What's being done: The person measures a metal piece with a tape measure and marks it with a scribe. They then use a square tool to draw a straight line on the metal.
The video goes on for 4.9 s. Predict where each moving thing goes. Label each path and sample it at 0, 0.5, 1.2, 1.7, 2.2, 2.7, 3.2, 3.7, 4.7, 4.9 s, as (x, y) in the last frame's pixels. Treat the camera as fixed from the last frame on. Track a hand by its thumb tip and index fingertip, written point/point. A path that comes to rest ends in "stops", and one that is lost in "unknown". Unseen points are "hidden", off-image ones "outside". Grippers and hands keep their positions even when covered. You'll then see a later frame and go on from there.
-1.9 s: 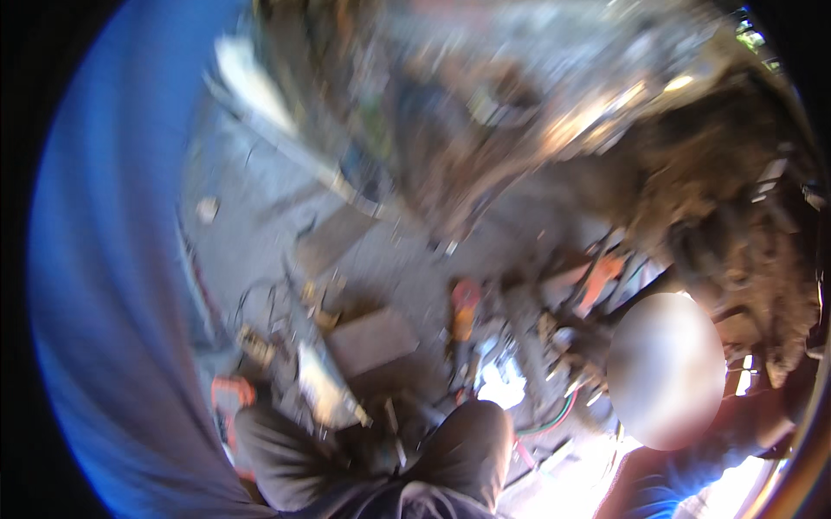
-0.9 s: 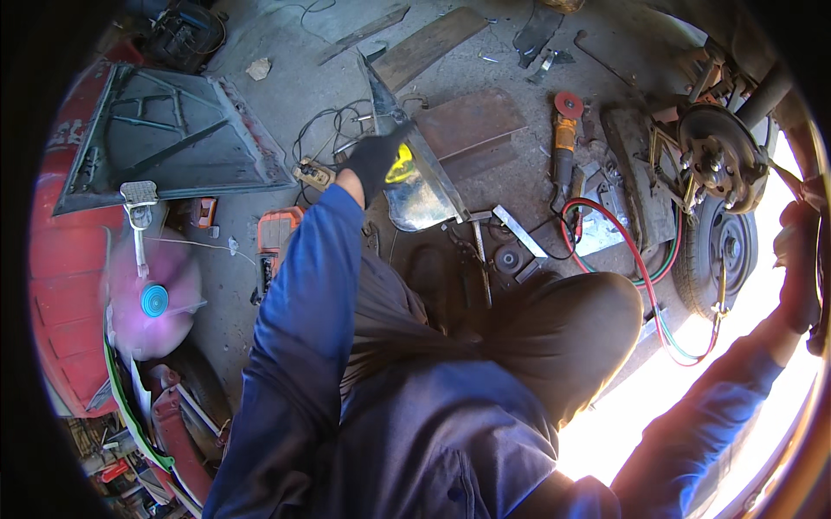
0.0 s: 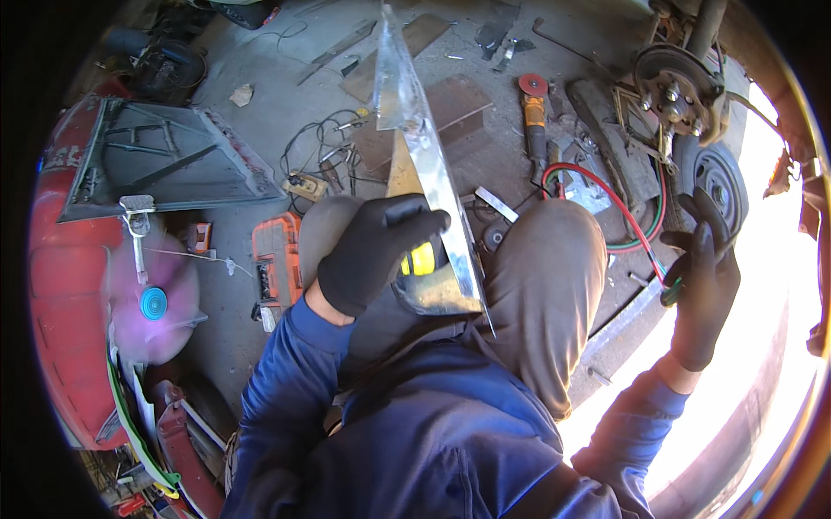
pointed sheet metal piece: (422, 175) (459, 215) (443, 204) (460, 192) stops
yellow tape measure: (418, 258) (444, 281) (428, 271) (393, 274) (403, 228) (417, 195) (422, 227) (414, 270) (428, 268) (427, 254)
green-handled scribe: (688, 272) (659, 272) (600, 221) (595, 212) (462, 211) (482, 156) (485, 173) (458, 231) (611, 151) (613, 159)
left hand: (439, 220)/(441, 232) (459, 258)/(473, 252) (441, 249)/(447, 241) (386, 227)/(409, 220) (368, 182)/(405, 165) (434, 227)/(424, 146) (457, 264)/(436, 169) (444, 241)/(431, 196) (443, 246)/(455, 246) (441, 231)/(452, 239)
right hand: (707, 223)/(696, 197) (651, 225)/(645, 199) (569, 212)/(569, 192) (552, 219)/(541, 204) (426, 240)/(425, 218) (436, 191)/(437, 170) (445, 206)/(448, 195) (427, 259)/(412, 212) (578, 141)/(569, 139) (579, 155)/(574, 147)

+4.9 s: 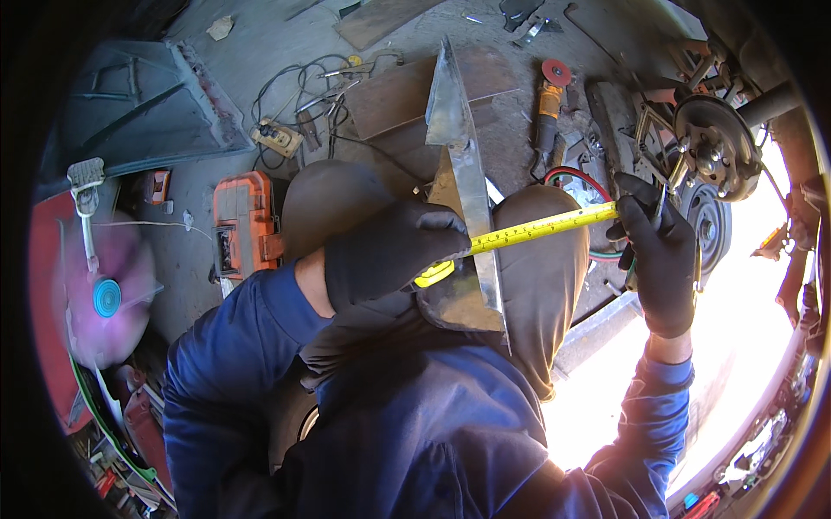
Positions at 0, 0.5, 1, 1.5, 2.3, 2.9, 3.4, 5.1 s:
yellow tape measure: (435, 271) (412, 227) (445, 188) (453, 186) (455, 188) (456, 188) (459, 187) (472, 193)
green-handled scribe: (656, 217) (636, 198) (615, 182) (618, 173) (618, 171) (616, 171) (620, 169) hidden
left hand: (455, 248)/(463, 255) (440, 205)/(437, 213) (429, 189)/(423, 189) (430, 190)/(425, 183) (428, 197)/(430, 189) (429, 197)/(431, 190) (424, 196)/(436, 189) (419, 205)/(427, 202)
right hand: (626, 202)/(617, 185) (603, 199)/(597, 188) (587, 185)/(582, 179) (586, 174)/(582, 168) (588, 175)/(583, 164) (585, 172)/(583, 164) (589, 169)/(588, 163) (507, 210)/(492, 197)

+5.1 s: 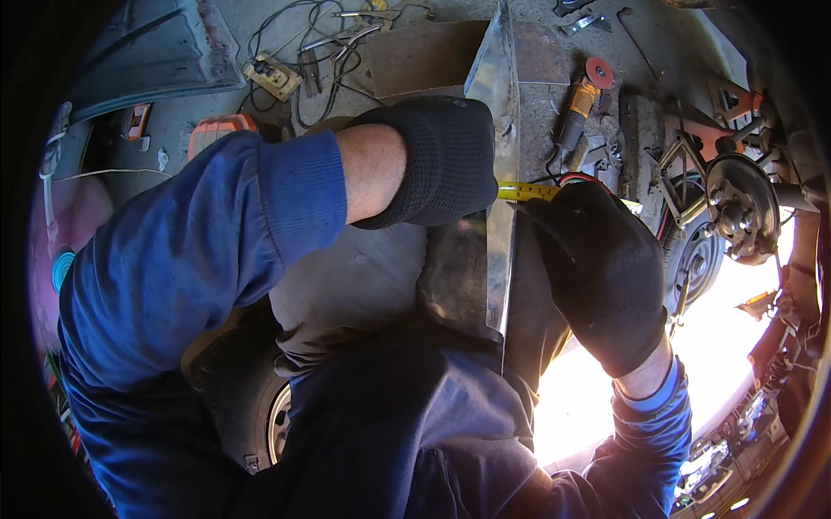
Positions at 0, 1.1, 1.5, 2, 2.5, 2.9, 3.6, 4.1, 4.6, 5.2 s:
yellow tape measure: (505, 191) (505, 186) (504, 187) (507, 187) (506, 187) (503, 187) (471, 290) (483, 306) (488, 310) (491, 308)
green-handled scribe: hidden hidden (582, 261) (529, 206) (525, 205) (562, 342) (500, 368) (503, 376) (523, 386) (573, 355)
left hand: (440, 191)/(450, 187) (442, 186)/(450, 182) (447, 184)/(452, 181) (444, 181)/(453, 177) (447, 181)/(455, 178) (450, 181)/(463, 172) (456, 296)/(461, 276) (464, 320)/(458, 295) (449, 322)/(460, 314) (451, 323)/(458, 307)
right hand: (553, 231)/(540, 212) (556, 229)/(542, 211) (558, 256)/(545, 240) (552, 221)/(542, 206) (560, 221)/(545, 206) (543, 351)/(540, 325) (493, 365)/(509, 330) (490, 372)/(514, 326) (529, 394)/(527, 360) (545, 370)/(542, 343)

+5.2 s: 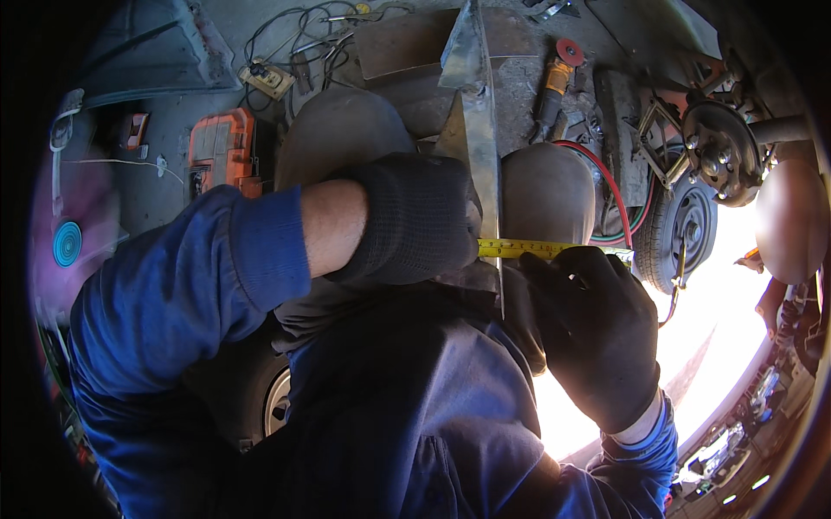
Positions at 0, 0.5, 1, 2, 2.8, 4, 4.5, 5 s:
green-handled scribe: (571, 276) (558, 274) (555, 271) (553, 270) (561, 272) (554, 268) stops
right hand: (545, 299)/(538, 266) (537, 292)/(528, 265) (529, 288)/(525, 265) (526, 289)/(525, 265) (538, 292)/(534, 268) (521, 292)/(531, 263) (513, 298)/(532, 270) (517, 298)/(533, 273)

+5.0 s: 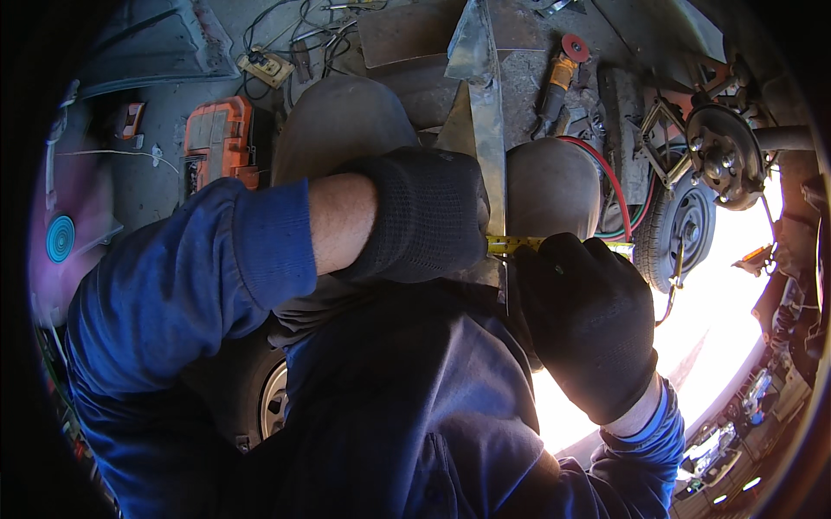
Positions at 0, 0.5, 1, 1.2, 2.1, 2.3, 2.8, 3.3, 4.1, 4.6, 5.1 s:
yellow tape measure: (492, 244) (452, 207) (462, 203) (464, 205) (466, 208) (463, 209) (441, 255) (457, 297) (458, 331) (589, 329) (553, 263)
green-handled scribe: (557, 269) (515, 259) (551, 261) (568, 262) (516, 268) (546, 259) (621, 236) (555, 288) hidden hidden hidden
left hand: (447, 252)/(455, 241) (491, 168)/(490, 174) (482, 174)/(495, 171) (489, 177)/(502, 178) (495, 169)/(500, 178) (489, 178)/(499, 174) (465, 214)/(473, 210) (477, 294)/(486, 250) (479, 307)/(470, 192) (434, 210)/(436, 155) (453, 165)/(464, 123)
right hand: (521, 296)/(538, 272) (539, 284)/(539, 271) (567, 211)/(567, 201) (558, 258)/(543, 243) (546, 283)/(528, 261) (586, 238)/(575, 212) (577, 234)/(588, 198) (518, 293)/(507, 280) (436, 364)/(484, 251) (537, 356)/(629, 277) (542, 267)/(567, 259)

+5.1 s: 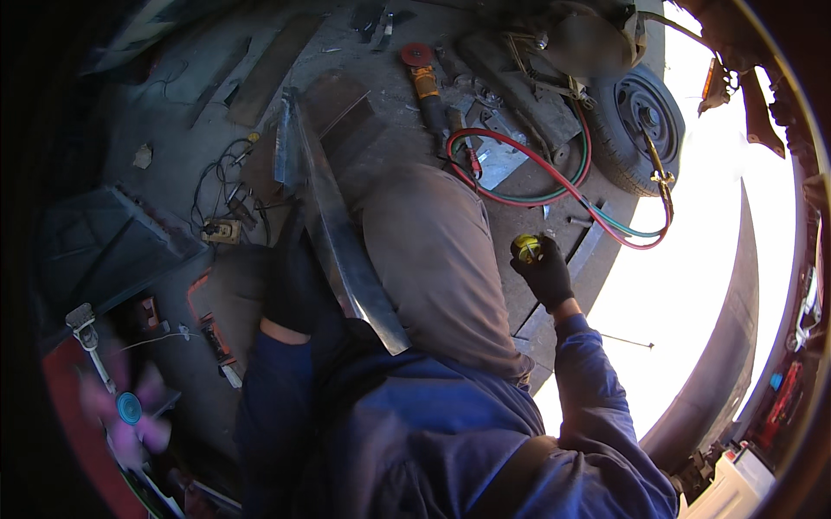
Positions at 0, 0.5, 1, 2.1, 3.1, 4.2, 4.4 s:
pointed sheet metal piece: (328, 227) (285, 189) (233, 193) (275, 193) (272, 202) (278, 172) (276, 175)
left hand: (332, 245)/(325, 208) (273, 194)/(275, 174) (182, 171)/(198, 162) (253, 209)/(265, 213) (261, 195)/(268, 188) (257, 179)/(248, 160) (232, 178)/(234, 165)
right hand: (516, 258)/(539, 235) (511, 270)/(517, 267) (555, 242)/(549, 236) (334, 185)/(338, 191) (329, 267)/(328, 258) (419, 196)/(422, 187) (431, 193)/(437, 182)

